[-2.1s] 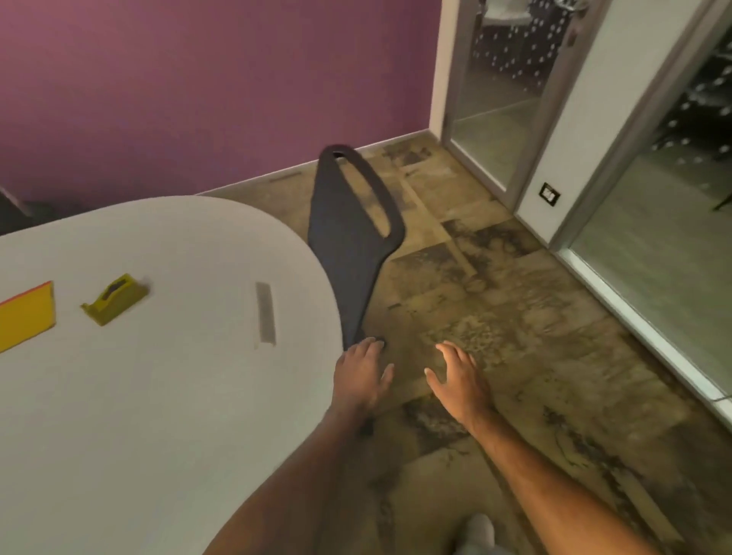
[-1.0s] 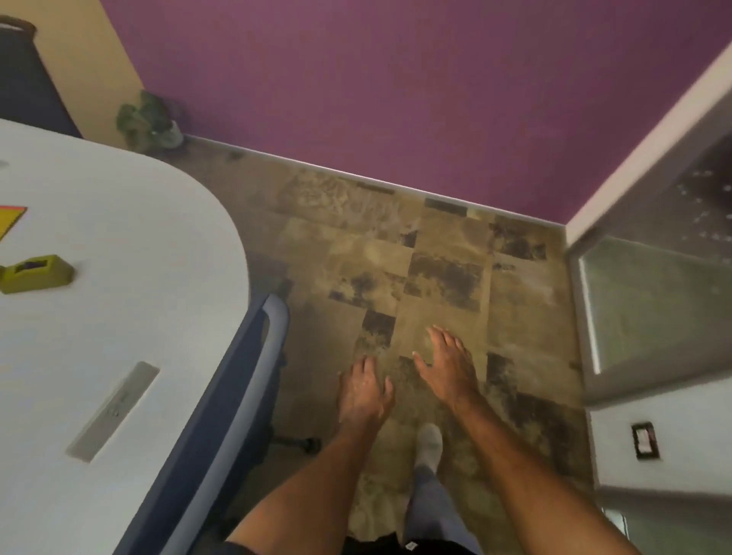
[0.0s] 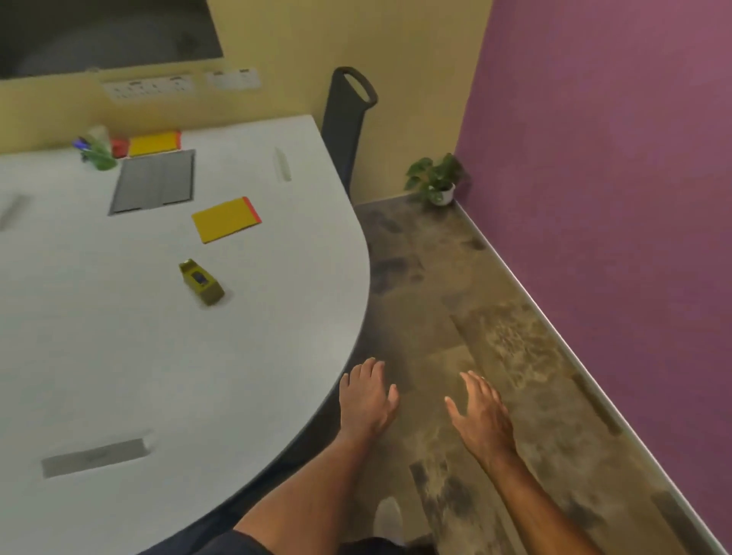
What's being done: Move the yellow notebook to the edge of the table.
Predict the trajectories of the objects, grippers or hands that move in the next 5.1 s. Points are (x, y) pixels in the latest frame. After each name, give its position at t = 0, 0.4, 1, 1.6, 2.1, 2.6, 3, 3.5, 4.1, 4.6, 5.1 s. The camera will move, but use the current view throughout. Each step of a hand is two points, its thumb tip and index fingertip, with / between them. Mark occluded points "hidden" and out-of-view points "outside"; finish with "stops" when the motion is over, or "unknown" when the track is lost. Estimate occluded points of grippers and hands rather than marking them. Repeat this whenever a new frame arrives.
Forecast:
yellow notebook with red spine: (225, 219) (225, 219) (225, 219) (225, 219) (225, 219) (223, 217) (228, 221) (218, 207) (188, 165) (172, 147) (158, 146)
left hand: (393, 387)/(380, 364) (344, 290)/(329, 281) (301, 220)/(283, 222) (259, 188)/(242, 196) (240, 202)/(227, 214) (236, 212)/(229, 229) (235, 224)/(231, 230) (219, 209)/(215, 216) (188, 167)/(183, 170) (169, 147)/(162, 148) (161, 147)/(153, 149)
right hand: (448, 403)/(465, 377) (394, 282)/(400, 262) (323, 191)/(317, 180) (271, 164)/(263, 157) (241, 186)/(233, 182) (244, 195)/(235, 193) (247, 197)/(236, 198) (236, 184)/(228, 182) (207, 148)/(206, 148) (189, 131)/(187, 131) (179, 135)/(175, 128)

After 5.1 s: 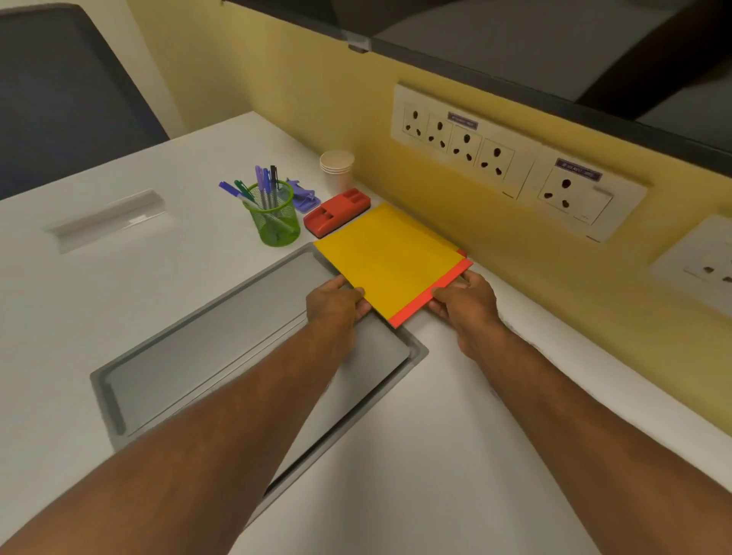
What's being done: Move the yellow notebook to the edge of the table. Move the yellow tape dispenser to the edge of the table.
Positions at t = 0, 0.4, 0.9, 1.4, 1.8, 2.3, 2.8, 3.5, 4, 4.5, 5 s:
yellow notebook with red spine: (391, 260) (392, 253) (396, 251) (384, 245) stops
yellow tape dispenser: outside outside outside outside outside outside outside outside outside (368, 489) (462, 335)
left hand: (363, 293)/(351, 278) (368, 279)/(362, 275) (373, 278)/(367, 278) (363, 293)/(356, 280) (259, 449)/(259, 418) outside unknown
right hand: (432, 292)/(441, 269) (436, 275)/(445, 258) (434, 283)/(450, 261) (435, 293)/(440, 271) (351, 417)/(361, 380) outside unknown

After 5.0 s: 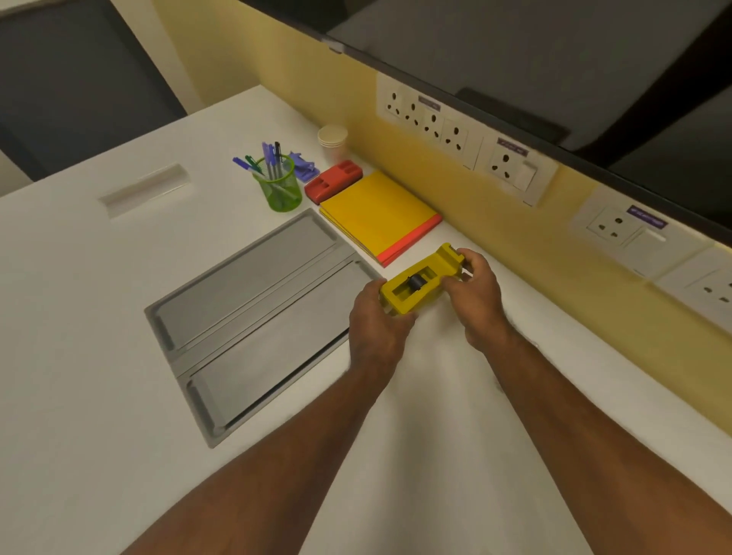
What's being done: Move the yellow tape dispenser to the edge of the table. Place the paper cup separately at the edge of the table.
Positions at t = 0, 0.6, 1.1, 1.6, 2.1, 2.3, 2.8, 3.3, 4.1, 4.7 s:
yellow tape dispenser: (422, 280) (440, 258) stops
left hand: (420, 310)/(396, 283) (439, 280)/(414, 256) (436, 284)/(406, 255) (349, 366)/(329, 335) outside outside unknown
right hand: (444, 278)/(456, 251) (456, 255)/(472, 231) (457, 253)/(479, 232) (428, 346)/(448, 318) outside outside unknown

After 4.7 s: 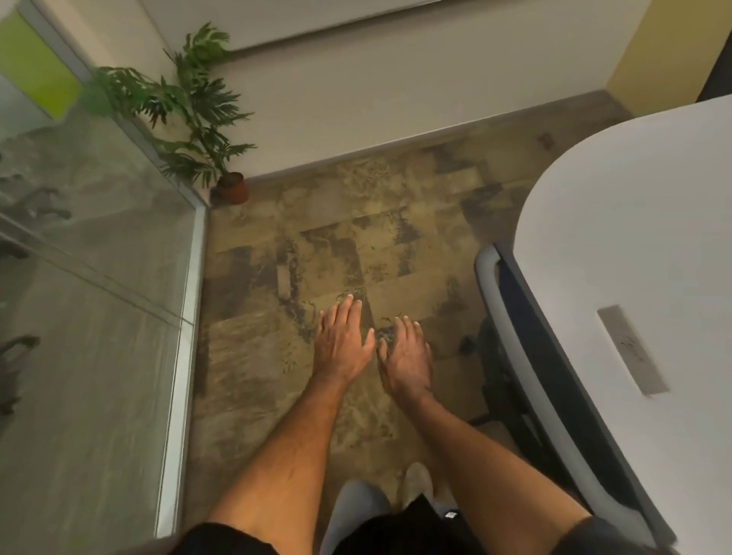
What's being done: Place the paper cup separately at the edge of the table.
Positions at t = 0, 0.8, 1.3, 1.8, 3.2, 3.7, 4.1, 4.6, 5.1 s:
left hand: (371, 332)/(356, 305) (413, 130)/(415, 115) (518, 58)/(525, 46) (640, 25)/(656, 16) outside outside outside outside outside
right hand: (384, 340)/(400, 320) (433, 138)/(452, 134) (534, 66)/(553, 65) (650, 32)/(674, 36) outside outside outside outside outside

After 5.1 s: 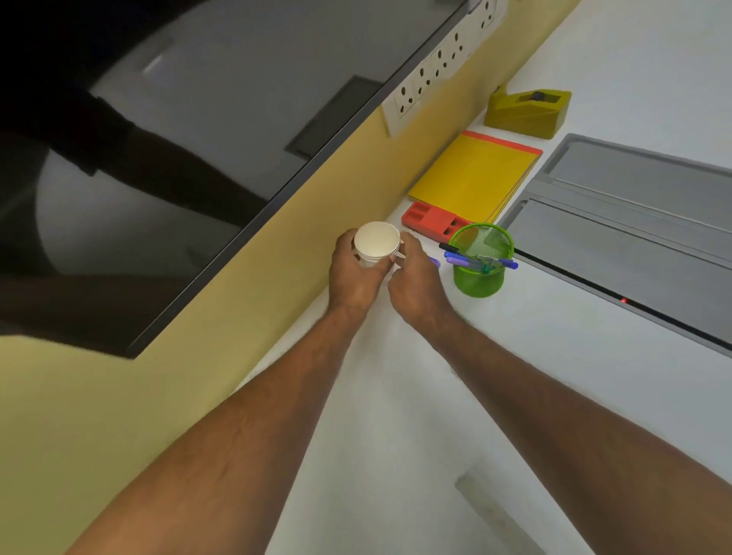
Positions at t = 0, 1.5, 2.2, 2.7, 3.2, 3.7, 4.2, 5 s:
stack of white paper cups: (376, 245) outside outside outside outside outside outside outside
left hand: (396, 259)/(364, 233) outside outside outside outside outside outside outside
right hand: (397, 275)/(393, 236) outside outside outside outside outside outside outside

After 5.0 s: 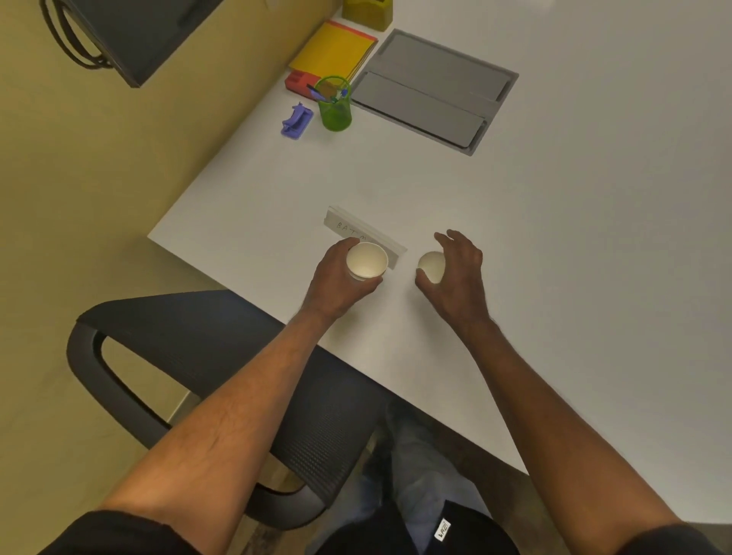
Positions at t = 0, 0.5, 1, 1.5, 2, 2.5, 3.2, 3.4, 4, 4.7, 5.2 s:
stack of white paper cups: (367, 262) (501, 303) outside outside outside outside outside outside outside outside outside
left hand: (382, 280)/(361, 242) (523, 330)/(496, 273) outside outside outside outside outside outside outside outside outside
right hand: (421, 273)/(439, 238) (506, 334)/(528, 297) outside outside outside outside outside outside outside outside outside

